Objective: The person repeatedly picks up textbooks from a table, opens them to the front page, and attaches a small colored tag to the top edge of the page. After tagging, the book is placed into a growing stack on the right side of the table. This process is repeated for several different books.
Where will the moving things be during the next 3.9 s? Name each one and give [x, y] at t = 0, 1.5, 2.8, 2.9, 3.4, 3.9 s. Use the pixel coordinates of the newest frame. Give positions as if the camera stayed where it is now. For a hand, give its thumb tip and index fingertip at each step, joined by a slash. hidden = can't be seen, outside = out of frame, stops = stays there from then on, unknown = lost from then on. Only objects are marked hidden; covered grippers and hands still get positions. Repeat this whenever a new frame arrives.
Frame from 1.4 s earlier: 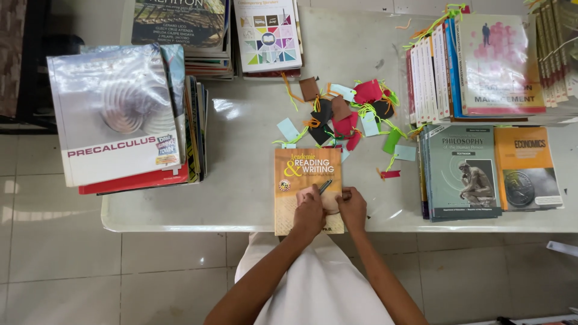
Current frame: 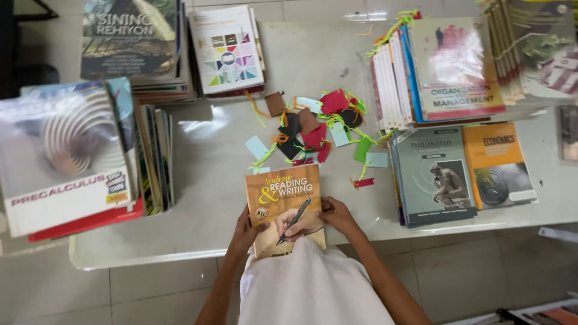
orange Academic Reading & Writing book: [285, 210] [464, 73] [461, 77] stops
light blue tag with green string: [262, 171] [470, 10] [460, 14] [458, 15] [458, 12] [467, 6]
left hand: [268, 224]/[261, 200] [448, 83]/[424, 62] [432, 29]/[419, 28] [430, 28]/[419, 30] [430, 22]/[416, 22] [432, 24]/[421, 30]
right hand: [317, 213]/[317, 202] [472, 71]/[489, 44] [444, 29]/[445, 27] [443, 31]/[444, 29] stops

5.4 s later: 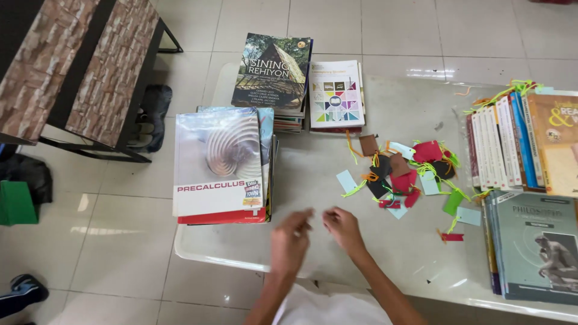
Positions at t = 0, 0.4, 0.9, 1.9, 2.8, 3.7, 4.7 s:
Precalculus textbook: [219, 162] [212, 160] [229, 165] [336, 248] [342, 251] [346, 246] [353, 247]
left hand: [303, 227]/[311, 213] [193, 182]/[169, 169] [202, 193]/[186, 174] [304, 267]/[297, 245] [312, 247]/[311, 240] [317, 258]/[319, 235] [335, 266]/[334, 236]
right hand: [323, 217]/[323, 220] [248, 189]/[252, 181] [264, 191]/[274, 176] [357, 276]/[367, 261] [374, 258]/[358, 260] [359, 237]/[360, 241] [363, 190]/[363, 187]

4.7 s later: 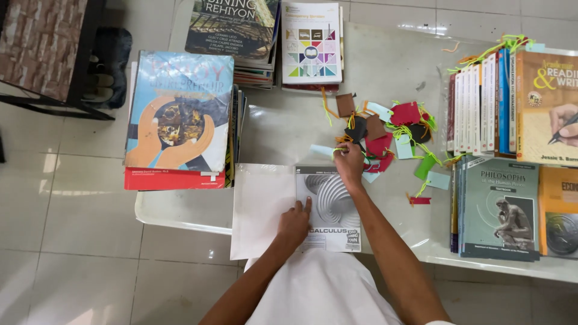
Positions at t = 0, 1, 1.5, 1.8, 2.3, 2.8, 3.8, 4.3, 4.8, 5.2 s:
light blue tag with green string: [323, 151] [305, 169] [302, 171] [301, 170] [301, 170] [301, 171] [303, 163] stops
left hand: [308, 228]/[307, 198] [297, 172]/[295, 171] [300, 190]/[299, 174] [302, 190]/[297, 176] [308, 196]/[296, 176] [253, 215]/[233, 194] [337, 218]/[332, 189] [347, 217]/[336, 192] [308, 220]/[315, 208] [304, 209]/[288, 197]
right hand: [337, 151]/[337, 149] [312, 172]/[312, 174] [308, 173]/[312, 174] [307, 172]/[310, 174] [307, 172]/[310, 173] [306, 175]/[309, 176] [326, 174]/[323, 175] [353, 179]/[346, 181] [348, 209]/[358, 204] [347, 209]/[358, 209]

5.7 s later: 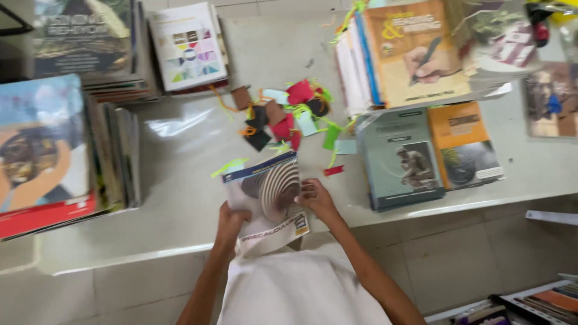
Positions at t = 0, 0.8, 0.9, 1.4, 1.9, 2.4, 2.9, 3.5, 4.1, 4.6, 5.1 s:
Precalculus textbook: [266, 204] [383, 176] [394, 162] [466, 29] [425, 46] [439, 45] [423, 51] [427, 49] [418, 48] stops
light blue tag with green string: [235, 167] [342, 126] [349, 113] outside outside outside outside stops
left hand: [247, 217]/[246, 205] [369, 182]/[354, 157] [386, 169]/[368, 145] [443, 32]/[414, 14] [389, 58]/[369, 38] outside [442, 8]/[428, 4] [488, 15]/outside [482, 18]/outside outside outside
right hand: [296, 200]/[302, 186] [421, 172]/[418, 167] [436, 160]/[432, 154] [506, 23]/[496, 23] [453, 66]/[457, 46] [422, 122]/[426, 67] [424, 112]/[425, 56] [545, 2]/[559, 8] [524, 25]/[521, 28] [568, 73]/[548, 74] [524, 85]/[488, 80]

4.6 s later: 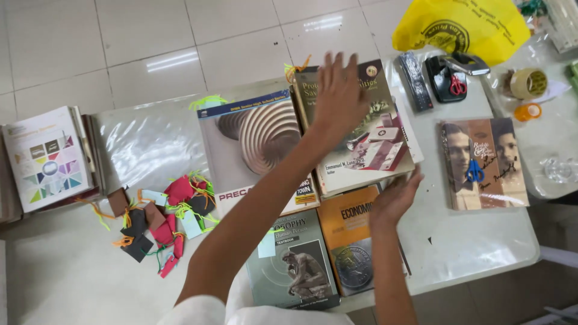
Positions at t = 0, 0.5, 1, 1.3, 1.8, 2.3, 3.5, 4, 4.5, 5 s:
white book with colorful geometric cover: [46, 160] [46, 160] [46, 160] [46, 160] [46, 160] [46, 160] [46, 160] [46, 160] [46, 160] [26, 146]
stack of Protecting Lives, Saving Communities books: [355, 128] [354, 126] [357, 125] [358, 124] [354, 121] [355, 120] [356, 100] stops
left hand: [359, 93]/[347, 52] [370, 53]/[352, 72] [371, 55]/[350, 73] [374, 59]/[354, 79] [367, 50]/[347, 71] [365, 54]/[351, 38] outside outside/[37, 324] [11, 222]/[15, 216] [21, 187]/[28, 190]
right hand: [419, 177]/[417, 162] [390, 176]/[362, 164] [386, 163]/[369, 146] [376, 157]/[354, 145] [392, 161]/[372, 146] [396, 180]/[363, 168] [150, 319]/[140, 318] [110, 305]/[109, 306] [73, 200]/[86, 186] [48, 169]/[62, 172]

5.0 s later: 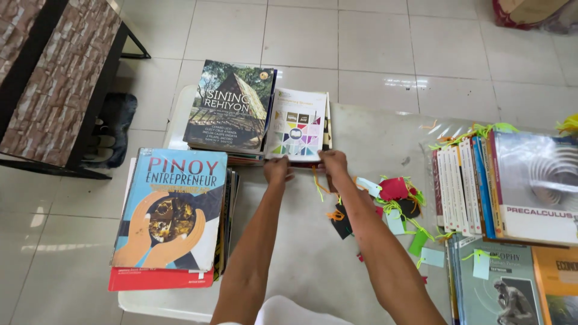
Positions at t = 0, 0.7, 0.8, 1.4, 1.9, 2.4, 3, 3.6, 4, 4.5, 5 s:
white book with colorful geometric cover: [296, 125] [312, 179] [308, 205] [314, 278] [322, 273] [326, 278] [322, 270] [325, 270] [325, 274] [322, 269] [320, 269]
narrow red tag: [379, 238] [379, 238] [379, 238] [379, 238] [379, 238] [379, 238] [379, 238] [379, 238] [378, 234] [330, 222] [310, 223]
left hand: [285, 156]/[286, 160] [295, 213]/[285, 196] [291, 244]/[282, 220] [290, 310]/[282, 281] [294, 299]/[288, 280] [345, 300]/[346, 288] [293, 288]/[297, 263] [308, 296]/[309, 280] [314, 285]/[317, 273] [302, 264]/[301, 248] [309, 271]/[303, 248]
right hand: [318, 150]/[320, 155] [337, 210]/[335, 207] [336, 239]/[334, 231] [343, 305]/[346, 301] [347, 292]/[354, 280] [316, 300]/[315, 278] [314, 310]/[308, 298] [377, 248]/[382, 243] [382, 239]/[386, 240] [332, 229]/[335, 227] [312, 227]/[316, 225]

